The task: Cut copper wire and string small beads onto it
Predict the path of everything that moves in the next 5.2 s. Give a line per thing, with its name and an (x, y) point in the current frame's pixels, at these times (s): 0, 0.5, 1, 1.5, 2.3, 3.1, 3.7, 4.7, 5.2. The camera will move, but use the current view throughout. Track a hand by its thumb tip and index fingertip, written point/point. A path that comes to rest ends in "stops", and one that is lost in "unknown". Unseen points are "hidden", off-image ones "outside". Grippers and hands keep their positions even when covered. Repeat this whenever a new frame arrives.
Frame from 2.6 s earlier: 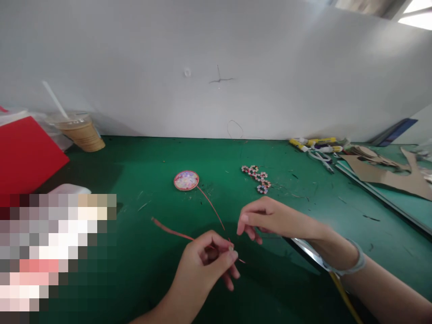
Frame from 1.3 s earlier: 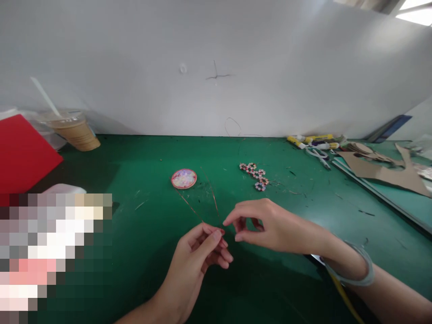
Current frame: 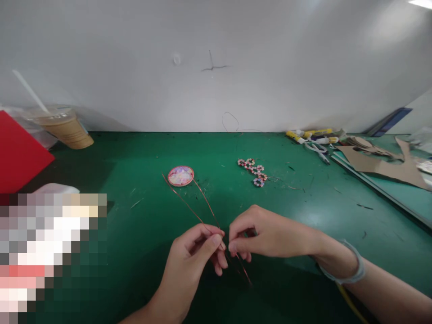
beaded copper wire: (224, 236) (217, 228) (222, 235) (233, 250) (239, 253) (243, 265) (228, 240) (243, 284) (237, 265)
left hand: (223, 233)/(224, 239) (215, 224)/(217, 231) (218, 230)/(220, 238) (232, 247)/(233, 254) (238, 259)/(239, 248) (240, 260)/(242, 284) (229, 236)/(241, 246) (264, 306)/outside (250, 272)/(259, 283)
right hand: (230, 249)/(234, 260) (234, 248)/(228, 244) (230, 243)/(230, 245) (231, 238)/(241, 239) (233, 233)/(244, 234) (231, 241)/(243, 240) (227, 223)/(241, 226) (222, 251)/(236, 254) (225, 213)/(222, 229)

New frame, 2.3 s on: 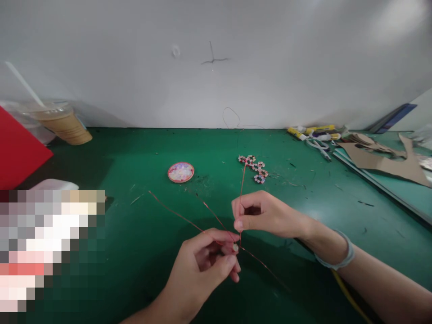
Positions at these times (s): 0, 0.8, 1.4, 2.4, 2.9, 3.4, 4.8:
beaded copper wire: (240, 248) (243, 260) (229, 235) (243, 279) (237, 260) (225, 233) (230, 252)
left hand: (239, 254)/(240, 243) (240, 255)/(242, 279) (229, 232)/(241, 242) (264, 300)/outside (251, 267)/(259, 278) (225, 231)/(224, 231) (240, 256)/(236, 265)
right hand: (233, 229)/(245, 230) (231, 236)/(243, 235) (228, 218)/(241, 222) (223, 246)/(236, 250) (225, 209)/(222, 225) (228, 230)/(233, 237) (237, 253)/(239, 256)

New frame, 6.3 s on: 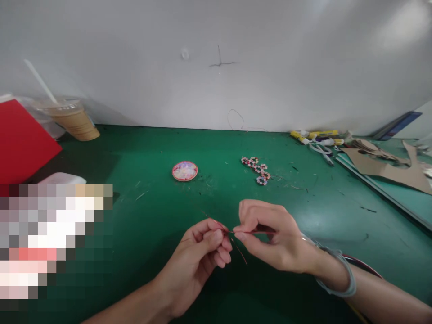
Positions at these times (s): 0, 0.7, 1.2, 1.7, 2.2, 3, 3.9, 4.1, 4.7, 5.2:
beaded copper wire: (229, 232) (237, 241) (237, 251) (233, 251) (233, 235) (229, 233) (247, 265) (251, 272) (246, 257) (222, 223)
left hand: (227, 230)/(224, 235) (233, 231)/(233, 236) (244, 249)/(242, 262) (245, 263)/(243, 271) (233, 237)/(232, 239) (229, 227)/(227, 243) (258, 275)/(250, 283) (259, 285)/(253, 291) (250, 263)/(247, 247) (227, 229)/(225, 231)
right hand: (241, 234)/(248, 246) (236, 218)/(227, 215) (231, 248)/(232, 253) (226, 245)/(226, 250) (238, 245)/(240, 242) (234, 237)/(239, 244) (233, 232)/(262, 248) (233, 235)/(264, 248) (238, 198)/(248, 219) (233, 214)/(237, 219)

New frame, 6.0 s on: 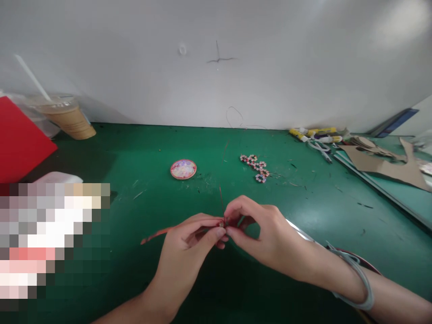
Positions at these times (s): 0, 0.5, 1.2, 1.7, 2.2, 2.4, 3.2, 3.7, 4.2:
beaded copper wire: (223, 223) (225, 222) (224, 225) (230, 224) (229, 232) (228, 232) (229, 232) (226, 232) (226, 229)
left hand: (224, 228)/(227, 227) (227, 229)/(227, 223) (223, 221)/(224, 220) (225, 222)/(232, 227) (235, 235)/(240, 256) (234, 235)/(244, 258) (230, 240)/(235, 251) (225, 234)/(233, 254) (228, 235)/(236, 246)
right hand: (232, 229)/(227, 225) (235, 226)/(229, 233) (238, 229)/(235, 239) (236, 226)/(234, 232) (237, 234)/(236, 242) (239, 233)/(237, 244) (238, 231)/(236, 237) (237, 236)/(234, 245) (236, 227)/(234, 233)

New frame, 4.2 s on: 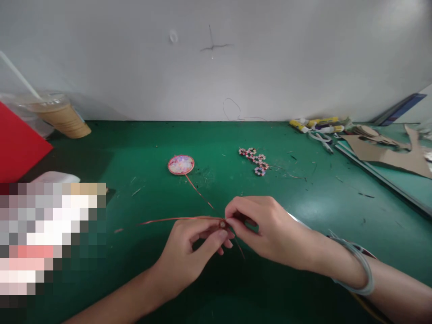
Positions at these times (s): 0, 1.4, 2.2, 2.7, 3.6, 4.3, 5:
beaded copper wire: (223, 223) (227, 235) (227, 232) (227, 227) (231, 240) (227, 226) (223, 223)
left hand: (225, 229)/(234, 239) (235, 245)/(234, 251) (231, 236)/(234, 246) (232, 235)/(237, 244) (236, 244)/(243, 253) (226, 226)/(226, 227) (221, 219)/(220, 223)
right hand: (233, 220)/(231, 227) (228, 228)/(229, 230) (228, 228)/(232, 227) (227, 226)/(231, 226) (230, 223)/(228, 224) (239, 227)/(236, 236) (237, 222)/(234, 233)

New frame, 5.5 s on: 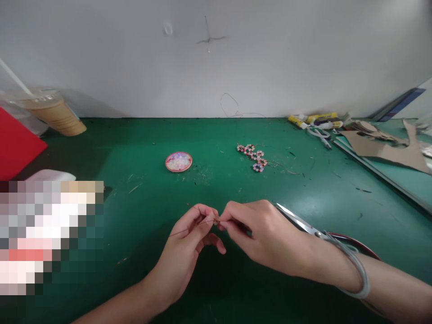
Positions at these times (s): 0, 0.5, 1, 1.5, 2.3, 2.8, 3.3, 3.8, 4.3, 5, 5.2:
beaded copper wire: (218, 221) (221, 218) (219, 218) (219, 219) (219, 220) (222, 225) (224, 231) (226, 235) (224, 235) (221, 228) (221, 226)
left hand: (215, 214)/(217, 224) (220, 217)/(222, 222) (224, 222)/(219, 222) (217, 218)/(221, 224) (216, 225)/(216, 222) (215, 226)/(218, 225) (215, 228)/(221, 231) (215, 234)/(225, 237) (213, 232)/(223, 234) (209, 229)/(217, 229) (210, 227)/(218, 227)
right hand: (228, 221)/(229, 232) (229, 217)/(228, 224) (225, 218)/(225, 221) (228, 219)/(228, 231) (225, 223)/(226, 224) (223, 224)/(226, 228) (227, 233)/(226, 233) (229, 240)/(229, 238) (227, 239)/(228, 232) (226, 230)/(227, 229) (228, 226)/(227, 230)

